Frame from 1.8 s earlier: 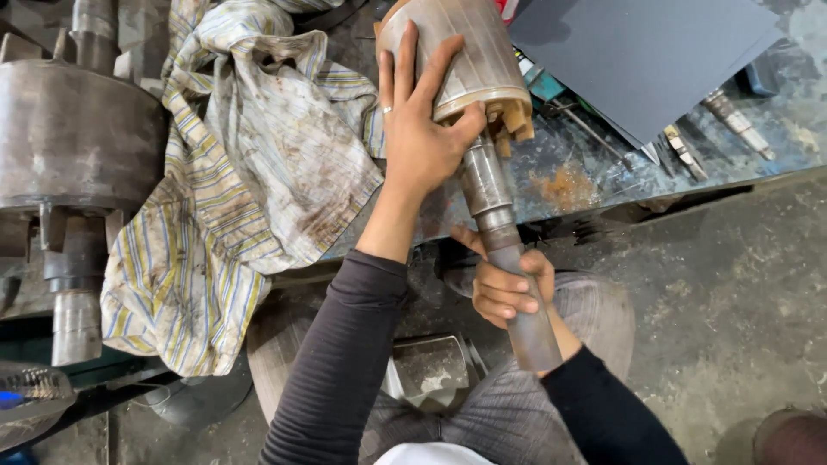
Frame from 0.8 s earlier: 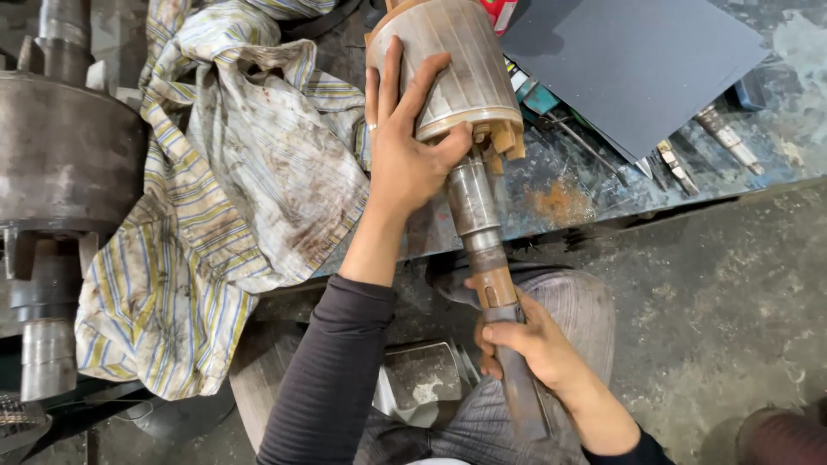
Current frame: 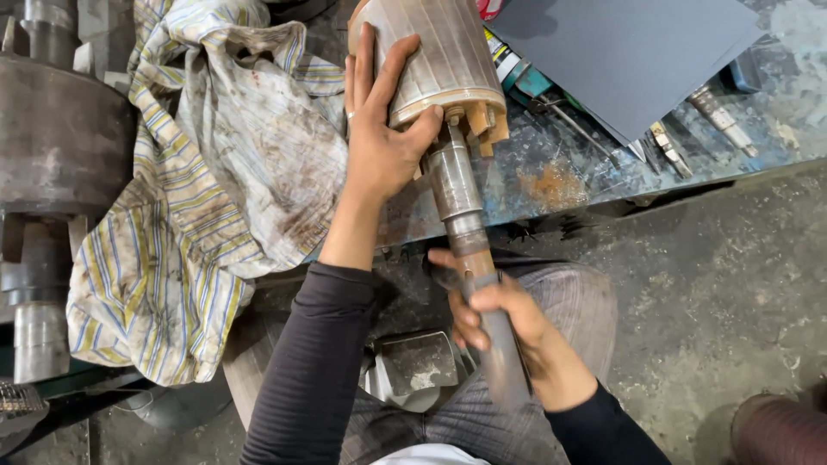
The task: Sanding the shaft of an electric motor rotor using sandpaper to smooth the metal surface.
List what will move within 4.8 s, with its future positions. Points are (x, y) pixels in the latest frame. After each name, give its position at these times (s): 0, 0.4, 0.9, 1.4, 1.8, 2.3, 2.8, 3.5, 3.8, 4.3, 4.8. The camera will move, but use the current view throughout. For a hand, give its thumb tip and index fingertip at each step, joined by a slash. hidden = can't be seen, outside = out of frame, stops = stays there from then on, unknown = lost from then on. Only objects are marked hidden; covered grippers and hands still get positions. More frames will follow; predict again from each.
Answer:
piece of gray sandpaper: (498, 344) (501, 324) (497, 320) (492, 327) (495, 343) (475, 324) (475, 337) (478, 337) (494, 338) (494, 379) (547, 428)
motor rotor with copper-colored fins and rusty shaft: (439, 110) (447, 105) (450, 109) (442, 112) (440, 107) (431, 109) (434, 110) (442, 111) (447, 108) (440, 107) (452, 122)
left hand: (438, 106)/(418, 46) (450, 104)/(434, 41) (445, 105)/(433, 42) (441, 103)/(419, 47) (443, 98)/(417, 42) (412, 103)/(386, 51) (418, 104)/(393, 54) (430, 103)/(407, 49) (443, 100)/(424, 46) (432, 98)/(409, 40) (473, 172)/(466, 117)
right hand: (470, 302)/(429, 258) (475, 277)/(429, 242) (452, 277)/(458, 240) (450, 287)/(458, 254) (484, 297)/(420, 253) (444, 278)/(413, 223) (438, 289)/(440, 262) (441, 289)/(446, 267) (487, 299)/(420, 246) (474, 336)/(434, 293) (543, 384)/(522, 335)

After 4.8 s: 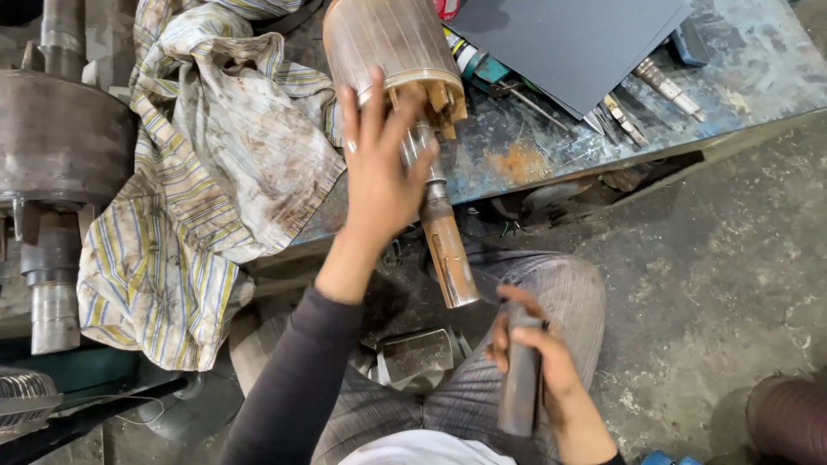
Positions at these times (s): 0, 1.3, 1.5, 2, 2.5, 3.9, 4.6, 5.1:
piece of gray sandpaper: (521, 372) (446, 225) (448, 237) (453, 266) (457, 295) (493, 362) (480, 334) (431, 272)
left hand: (435, 142)/(420, 89) (443, 274)/(435, 241) (437, 273)/(442, 245) (438, 269)/(450, 245) (441, 271)/(445, 242) (462, 384)/(443, 333) (406, 342)/(412, 321) (344, 311)/(392, 296)
right hand: (514, 330)/(496, 293) (421, 235)/(429, 204) (437, 281)/(435, 259) (433, 274)/(435, 270) (433, 258)/(437, 257) (531, 374)/(512, 301) (541, 339)/(544, 319) (496, 305)/(471, 299)

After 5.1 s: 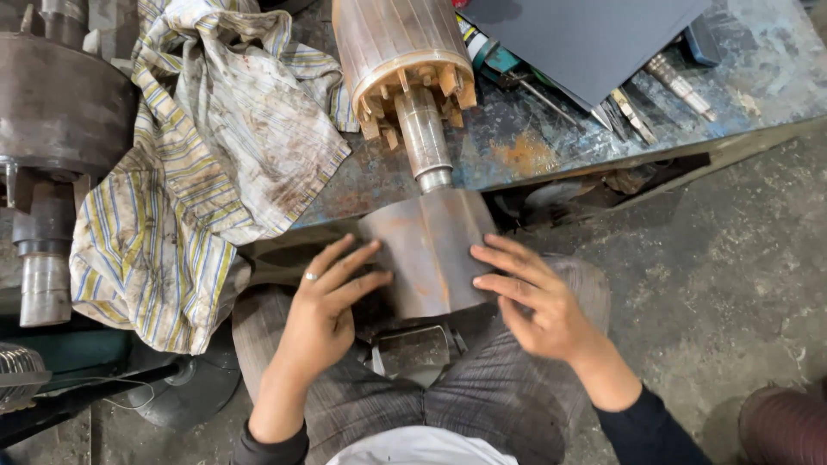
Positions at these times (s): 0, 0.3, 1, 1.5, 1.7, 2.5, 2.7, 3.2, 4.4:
piece of gray sandpaper: (433, 252) (435, 251) (450, 265) (457, 270) (457, 274) (464, 294) (456, 264) (460, 267) (453, 271)
left hand: (342, 288)/(391, 274) (434, 223)/(402, 167) (444, 221)/(417, 184) (450, 218)/(423, 189) (445, 217)/(421, 187) (450, 243)/(433, 210) (442, 205)/(430, 179) (448, 215)/(443, 187) (436, 205)/(447, 230)
right hand: (497, 289)/(472, 282) (446, 243)/(463, 208) (453, 240)/(459, 207) (458, 224)/(451, 209) (452, 224)/(453, 214) (444, 237)/(449, 221) (437, 210)/(447, 196) (444, 214)/(448, 196) (433, 217)/(443, 203)

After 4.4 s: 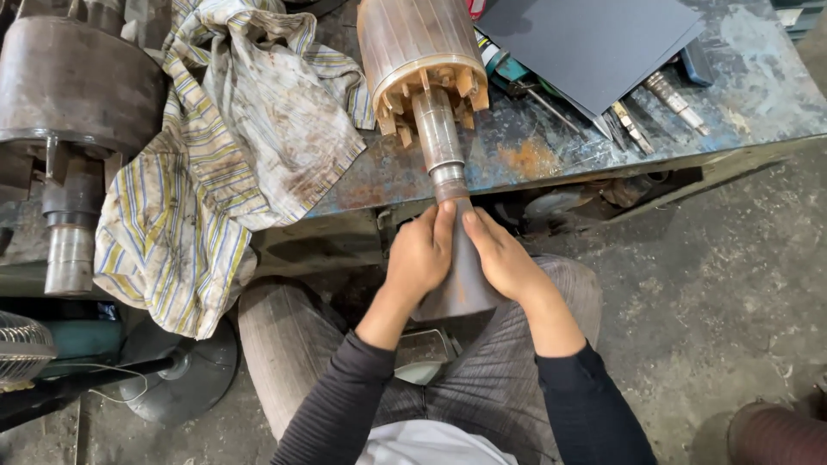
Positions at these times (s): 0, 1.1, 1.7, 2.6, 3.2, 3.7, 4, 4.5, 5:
piece of gray sandpaper: (461, 265) (461, 280) (459, 287) (462, 263) (473, 327) (470, 294) (464, 264) (469, 303) (469, 313)
left hand: (447, 203)/(455, 229) (450, 218)/(453, 249) (450, 225)/(454, 259) (455, 200)/(451, 241) (471, 263)/(469, 295) (465, 230)/(459, 269) (452, 201)/(453, 229) (466, 238)/(458, 274) (471, 250)/(462, 271)
right hand: (450, 208)/(454, 202) (455, 227)/(467, 230) (455, 235)/(481, 235) (440, 196)/(457, 204) (466, 259)/(477, 264) (449, 222)/(462, 237) (447, 200)/(462, 212) (460, 232)/(472, 243) (461, 237)/(470, 244)

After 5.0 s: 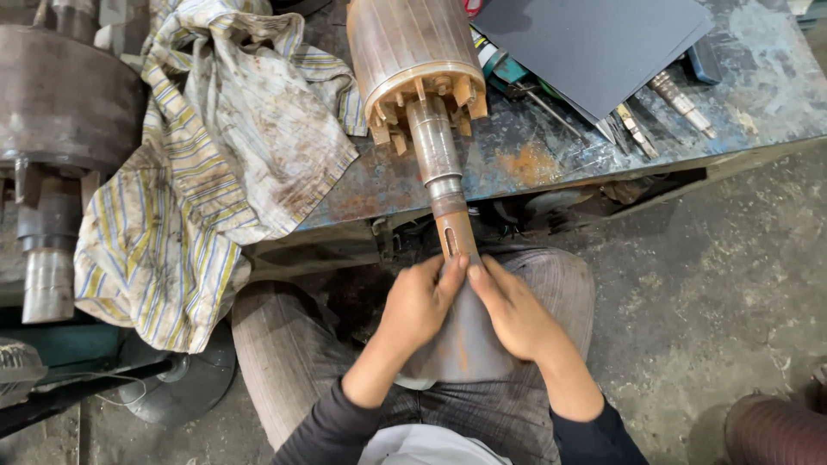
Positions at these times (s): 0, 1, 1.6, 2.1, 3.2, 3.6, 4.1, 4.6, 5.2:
piece of gray sandpaper: (467, 329) (465, 350) (460, 323) (459, 292) (463, 283) (465, 282) (472, 314) (467, 312) (475, 322)
left hand: (468, 263)/(459, 282) (465, 282)/(446, 319) (450, 250)/(448, 290) (448, 220)/(446, 265) (436, 220)/(434, 222) (444, 212)/(450, 204) (456, 234)/(471, 227) (448, 239)/(469, 245) (462, 242)/(480, 249)
right hand: (457, 257)/(467, 257) (472, 286)/(468, 304) (462, 246)/(458, 252) (462, 216)/(432, 218) (434, 225)/(448, 206) (437, 236)/(442, 210) (456, 256)/(468, 237) (446, 270)/(455, 241) (453, 278)/(461, 248)

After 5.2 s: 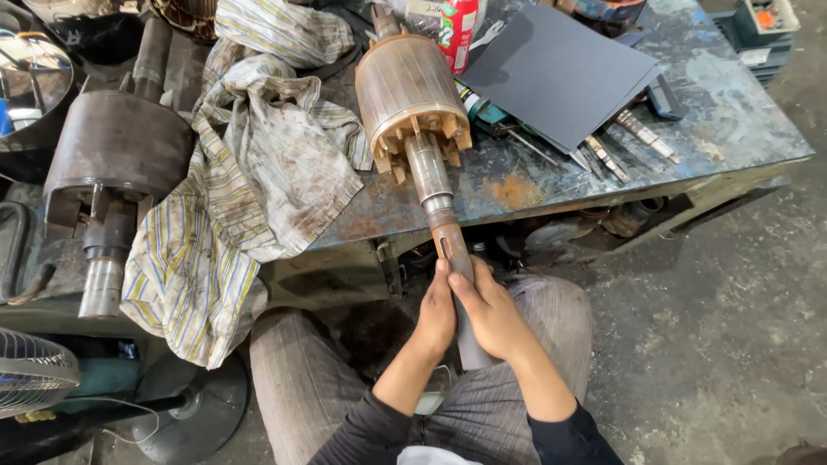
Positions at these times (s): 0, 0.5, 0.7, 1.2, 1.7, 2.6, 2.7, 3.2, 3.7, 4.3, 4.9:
piece of gray sandpaper: (467, 323) (460, 285) (465, 322) (464, 308) (461, 285) (472, 327) (466, 308) (469, 325) (470, 326) (467, 313) (467, 309)
left hand: (453, 251)/(474, 264) (444, 229)/(465, 236) (451, 252)/(481, 264) (443, 231)/(476, 249) (445, 222)/(465, 225) (444, 245)/(461, 243) (447, 240)/(467, 239) (448, 265)/(468, 247) (449, 262)/(476, 252) (445, 258)/(466, 248) (444, 250)/(470, 245)
right hand: (441, 272)/(452, 256) (431, 234)/(450, 223) (435, 263)/(453, 249) (434, 243)/(454, 231) (432, 224)/(453, 203) (448, 268)/(463, 250) (437, 241)/(453, 232) (458, 260)/(466, 241) (458, 255)/(458, 236) (458, 249)/(457, 235) (454, 239)/(457, 230)

